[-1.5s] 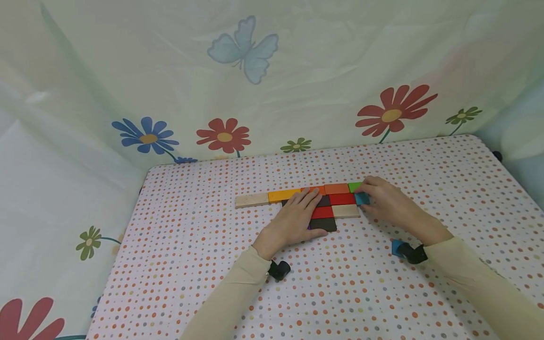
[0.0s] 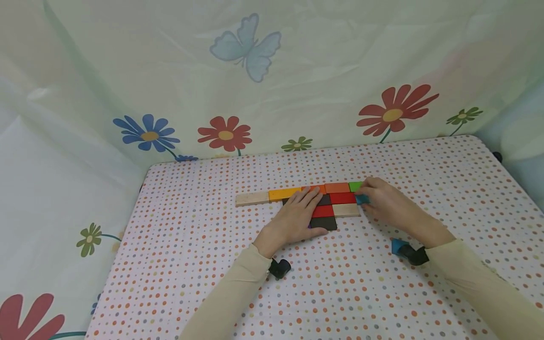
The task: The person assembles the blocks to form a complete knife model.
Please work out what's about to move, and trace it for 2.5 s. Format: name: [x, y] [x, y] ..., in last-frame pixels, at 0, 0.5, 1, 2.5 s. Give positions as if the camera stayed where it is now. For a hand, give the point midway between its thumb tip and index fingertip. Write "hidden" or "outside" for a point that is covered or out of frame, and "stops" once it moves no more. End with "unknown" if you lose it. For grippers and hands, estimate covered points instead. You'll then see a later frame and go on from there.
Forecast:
right hand: [372, 202] [390, 242] [410, 252] unknown

